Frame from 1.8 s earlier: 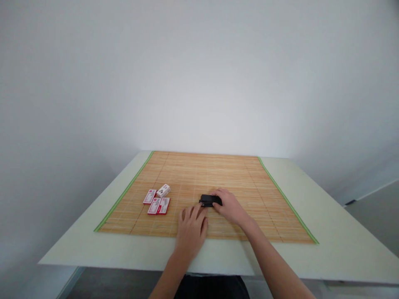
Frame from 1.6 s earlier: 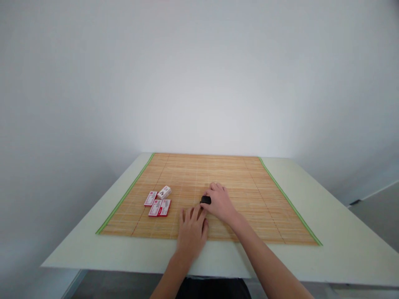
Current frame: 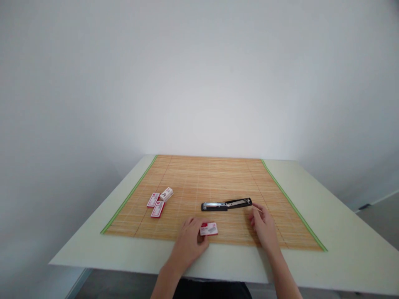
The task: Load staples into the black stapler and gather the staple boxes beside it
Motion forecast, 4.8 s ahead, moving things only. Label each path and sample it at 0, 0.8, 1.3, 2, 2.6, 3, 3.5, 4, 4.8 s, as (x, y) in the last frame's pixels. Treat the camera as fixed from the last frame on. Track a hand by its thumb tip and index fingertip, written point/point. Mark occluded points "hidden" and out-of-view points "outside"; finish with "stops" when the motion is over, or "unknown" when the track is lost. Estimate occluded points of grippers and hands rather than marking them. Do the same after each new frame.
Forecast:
black stapler: (226, 205) (226, 205) (226, 205) (226, 205) (226, 205) (226, 205) (227, 207) (228, 212) (228, 213)
red and white staple box: (209, 228) (216, 225) (218, 224) (215, 224) (220, 224) stops
left hand: (203, 237)/(209, 223) (210, 234)/(208, 222) (206, 232)/(204, 223) (206, 233)/(204, 223) (205, 233)/(205, 223) (210, 227)/(206, 220) (208, 215)/(206, 209) (209, 220)/(207, 213) (208, 220)/(207, 213)

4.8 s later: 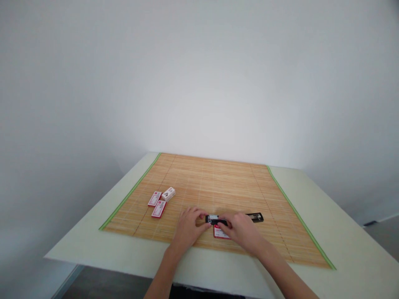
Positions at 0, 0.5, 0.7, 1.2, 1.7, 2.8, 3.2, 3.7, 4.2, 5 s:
black stapler: (232, 219) (233, 219) (224, 218) (221, 216) (237, 220) (227, 222) stops
red and white staple box: (221, 233) (221, 233) (221, 233) (221, 233) (215, 228) (218, 229) (218, 229) (218, 229) hidden hidden
red and white staple box: (159, 208) (159, 208) (159, 208) (159, 208) (159, 208) (159, 208) (159, 210) (212, 224) (218, 228) (218, 227)
left hand: (210, 225)/(208, 217) (210, 225)/(208, 217) (211, 225)/(208, 216) (209, 221)/(208, 212) (218, 237)/(221, 217) (207, 233)/(204, 201) (156, 219)/(164, 201) (214, 238)/(216, 218) (221, 243)/(223, 223) (154, 209)/(159, 193)
right hand: (221, 224)/(220, 223) (252, 219)/(250, 215) (231, 214)/(231, 210) (223, 218)/(220, 211) (237, 215)/(235, 208) (229, 217)/(229, 210) stops

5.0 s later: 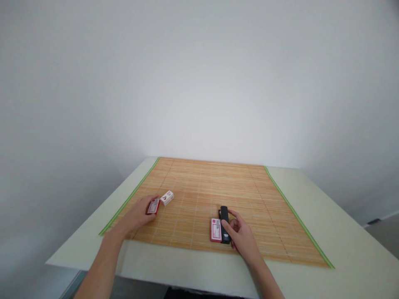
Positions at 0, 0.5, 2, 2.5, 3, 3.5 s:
red and white staple box: (153, 206) (217, 232) stops
small white printed staple box: (167, 198) (167, 198) (186, 202) (205, 210) (216, 211) (216, 212)
left hand: (153, 213)/(158, 197) (217, 243)/(224, 226) (192, 201)/(188, 198) (203, 204)/(203, 205) (213, 206)/(213, 204) (208, 212)/(211, 206)
right hand: (226, 221)/(227, 212) (226, 221)/(225, 213) (230, 219)/(225, 214) (227, 242)/(233, 222) (222, 244)/(226, 225) (221, 247)/(226, 220)

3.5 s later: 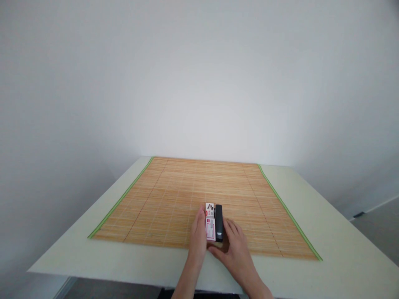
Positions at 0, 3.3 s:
black stapler: (219, 223) (268, 221)
red and white staple box: (211, 229) (261, 225)
small white printed staple box: (209, 210) (253, 209)
left hand: (202, 210)/(205, 204) (250, 231)/(256, 213)
right hand: (215, 245)/(220, 218) (268, 239)/(265, 220)

